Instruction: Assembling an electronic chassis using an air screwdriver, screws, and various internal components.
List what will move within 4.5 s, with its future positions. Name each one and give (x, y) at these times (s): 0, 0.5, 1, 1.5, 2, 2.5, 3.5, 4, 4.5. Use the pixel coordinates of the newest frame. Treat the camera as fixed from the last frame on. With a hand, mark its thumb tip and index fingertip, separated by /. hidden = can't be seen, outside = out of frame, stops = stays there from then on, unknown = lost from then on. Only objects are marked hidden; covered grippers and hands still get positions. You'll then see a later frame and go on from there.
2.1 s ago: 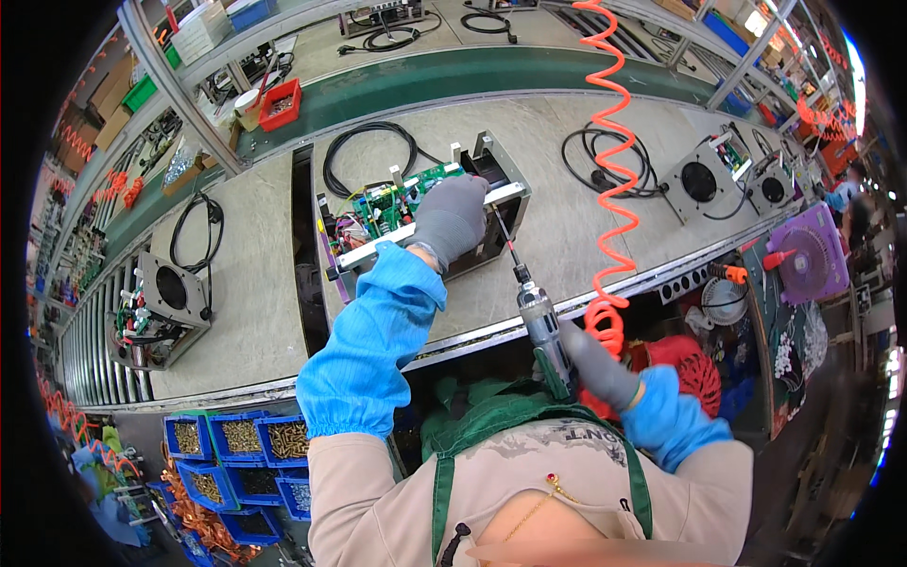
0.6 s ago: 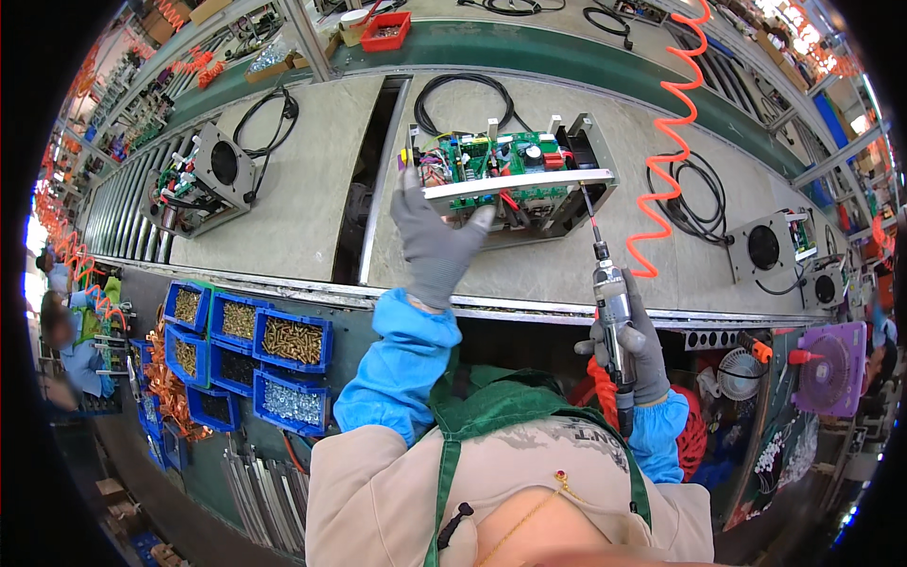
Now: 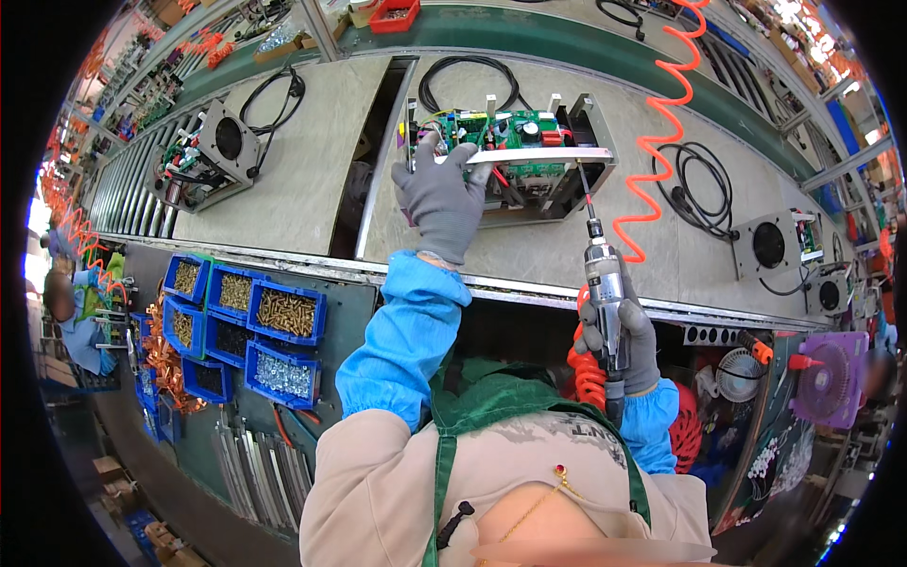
silver air screwdriver: (605, 288) (599, 283) (594, 304) (522, 329) (484, 355) (493, 355) (511, 340) (563, 322) (569, 307)
brass screw: hidden hidden hidden hidden (373, 283) (399, 275) (407, 245) (497, 191) (511, 177)
left hand: (485, 166)/(468, 150) (469, 162)/(459, 148) (467, 244)/(460, 202) (289, 317)/(288, 318) (361, 282)/(367, 271) (387, 270)/(391, 260) (285, 375)/(278, 373) (288, 381)/(279, 377) (273, 372)/(265, 372)
right hand: (628, 303)/(613, 257) (614, 297)/(609, 252) (636, 320)/(575, 295) (554, 346)/(514, 332) (503, 402)/(478, 322) (505, 401)/(488, 319) (530, 386)/(506, 308) (573, 371)/(563, 290) (577, 353)/(568, 278)

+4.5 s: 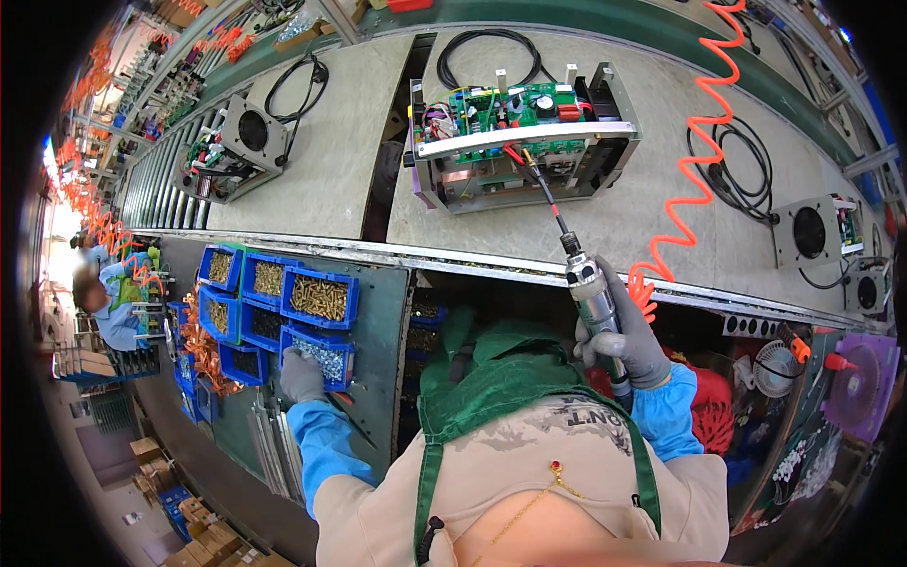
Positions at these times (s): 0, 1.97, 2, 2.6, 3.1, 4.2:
silver air screwdriver: (591, 295) (537, 278) (538, 280) (543, 275) (533, 271) (529, 281)
open metal chassis with green circuit board: (520, 137) (490, 128) (490, 128) (490, 132) (493, 132) (498, 133)
long silver metal rail: (527, 133) (490, 128) (490, 128) (470, 120) (470, 120) (503, 131)
brass screw: (527, 157) (469, 140) (469, 140) (471, 137) (474, 137) (492, 143)
left hand: (305, 355)/(298, 356) (467, 162)/(473, 155) (466, 161)/(473, 154) (384, 80)/(404, 81) (384, 80)/(403, 82) (484, 125)/(492, 122)
right hand: (596, 347)/(593, 263) (529, 310)/(548, 244) (530, 308)/(548, 245) (526, 322)/(544, 240) (514, 316)/(536, 241) (518, 325)/(548, 250)

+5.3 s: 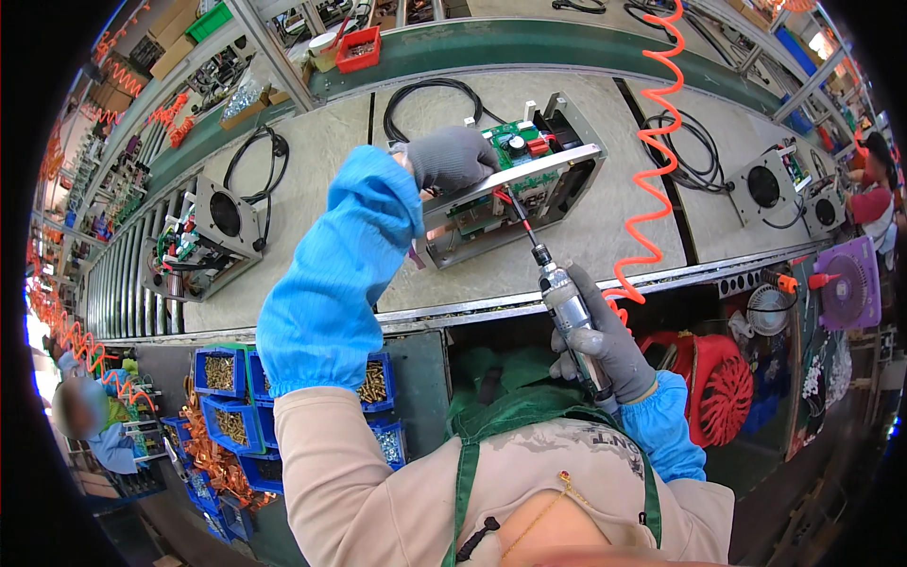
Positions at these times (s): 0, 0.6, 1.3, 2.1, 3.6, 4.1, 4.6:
silver air screwdriver: (565, 306) (561, 307) (562, 304) (627, 285) (660, 217) (660, 217) (653, 252)
open metal chassis with green circuit board: (499, 177) (499, 177) (499, 177) (502, 172) (541, 162) (525, 191) (560, 167)
long silver metal rail: (506, 174) (506, 174) (508, 174) (520, 169) (579, 132) (553, 140) (555, 111)
left hand: (485, 175)/(492, 170) (484, 201)/(491, 173) (486, 199)/(497, 169) (486, 198)/(492, 172) (486, 118)/(484, 110) (427, 195)/(422, 186) (486, 242)/(461, 225)
right hand: (572, 346)/(570, 274) (562, 348)/(565, 274) (561, 345)/(566, 271) (620, 298)/(631, 272) (579, 305)/(595, 267) (575, 283)/(611, 225) (633, 217)/(634, 172)

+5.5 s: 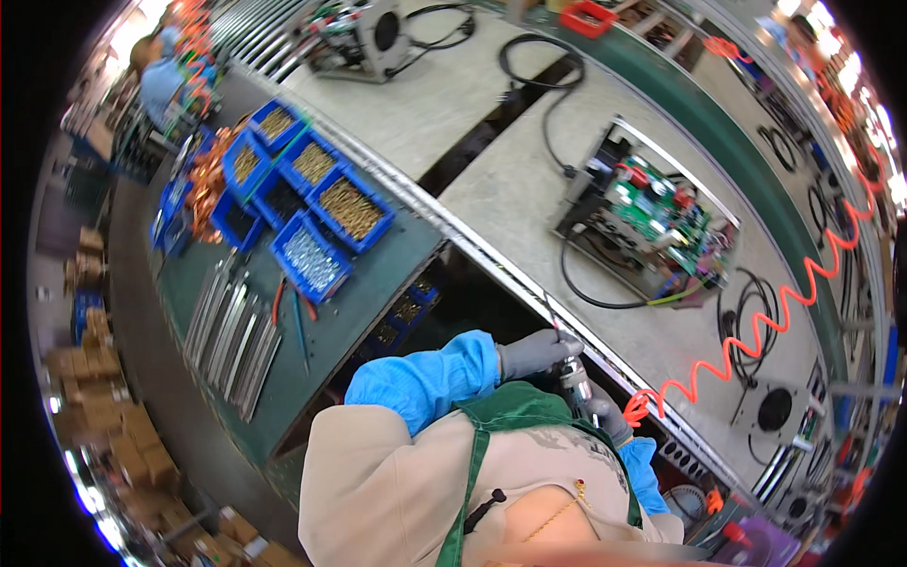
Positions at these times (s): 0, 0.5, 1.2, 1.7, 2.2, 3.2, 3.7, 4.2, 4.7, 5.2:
silver air screwdriver: (575, 380) (548, 346) (538, 339) (500, 325) (519, 339) (517, 343) (504, 339) (468, 317) stops
brass screw: hidden hidden hidden (456, 225) (472, 224) (461, 221) hidden hidden hidden (424, 237)
left hand: (582, 348)/(578, 360) (360, 212)/(357, 199) (359, 199)/(353, 195) (453, 235)/(468, 238) (459, 224)/(479, 222) (454, 228)/(473, 223) (446, 227)/(470, 230) (248, 326)/(235, 319) (260, 315)/(243, 296) (267, 306)/(259, 300)
right hand: (593, 403)/(562, 379) (579, 347)/(553, 346) (577, 351)/(542, 334) (514, 369)/(518, 297) (522, 386)/(533, 313) (520, 390)/(537, 307) (522, 388)/(521, 317) (493, 351)/(497, 287) (493, 353)/(495, 290) (487, 357)/(491, 287)

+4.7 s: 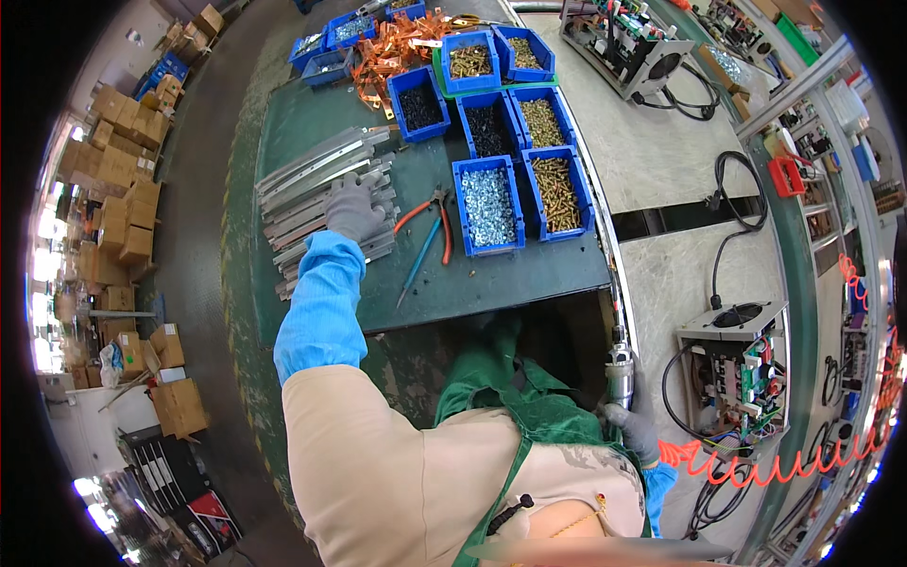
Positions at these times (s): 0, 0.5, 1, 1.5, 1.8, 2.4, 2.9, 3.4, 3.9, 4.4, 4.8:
silver air screwdriver: (619, 377) (616, 377) (617, 370) (630, 391) (636, 402) (630, 485) (647, 530) (648, 518) (647, 506) (643, 504) (639, 498)
long silver metal rail: hidden hidden hidden (468, 185) (467, 170) (724, 316) (748, 381) (753, 386) (749, 382) (751, 392) (748, 394)
bunch of silver metal rails: (326, 208) (337, 196) (365, 158) (433, 140) (448, 133) stops
brass screw: hidden (611, 277) (625, 277) (638, 277) (654, 287) (698, 405) (726, 481) (726, 457) (726, 444) stops
left hand: (377, 208)/(372, 176) (392, 206)/(387, 194) (374, 116)/(367, 101) (429, 131)/(424, 127) (469, 189)/(452, 175) (722, 324)/(719, 317) (749, 379)/(748, 377) (752, 386)/(751, 382) (748, 382)/(744, 382) (745, 395)/(759, 393) (742, 392)/(754, 395)
right hand: (608, 413)/(627, 358) (602, 413)/(627, 354) (605, 403)/(627, 347) (620, 420)/(623, 386) (629, 429)/(629, 397) (613, 508)/(627, 475) (628, 554)/(637, 521) (628, 541)/(638, 509) (629, 530)/(638, 496) (626, 526)/(632, 493) (617, 518)/(632, 486)

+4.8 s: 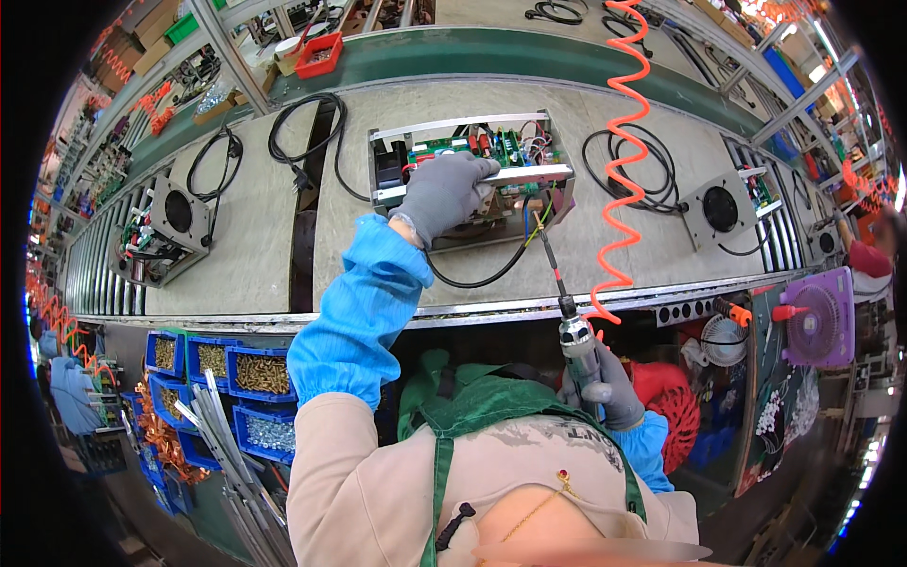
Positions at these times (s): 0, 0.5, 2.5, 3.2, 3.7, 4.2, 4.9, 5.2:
silver air screwdriver: (580, 350) (551, 329) (536, 307) (556, 299) (558, 302) (565, 301) (534, 311) (528, 315)
long silver metal rail: (489, 176) (483, 179) (483, 177) (471, 180) (471, 180) (471, 180) (477, 182) (485, 181)
brass screw: (537, 218) (499, 195) hidden hidden hidden hidden hidden hidden
left hand: (481, 188)/(492, 166) (486, 189)/(501, 167) (412, 198)/(400, 176) (264, 375)/(258, 368) (272, 424)/(264, 421) (286, 303)/(281, 291) (415, 204)/(419, 190) (470, 169)/(485, 160)
right hand: (586, 396)/(567, 348) (548, 359)/(540, 317) (557, 332)/(529, 302) (583, 319)/(548, 303) (595, 317)/(553, 301) (599, 319)/(558, 297) (547, 340)/(540, 283) (541, 341)/(534, 288)

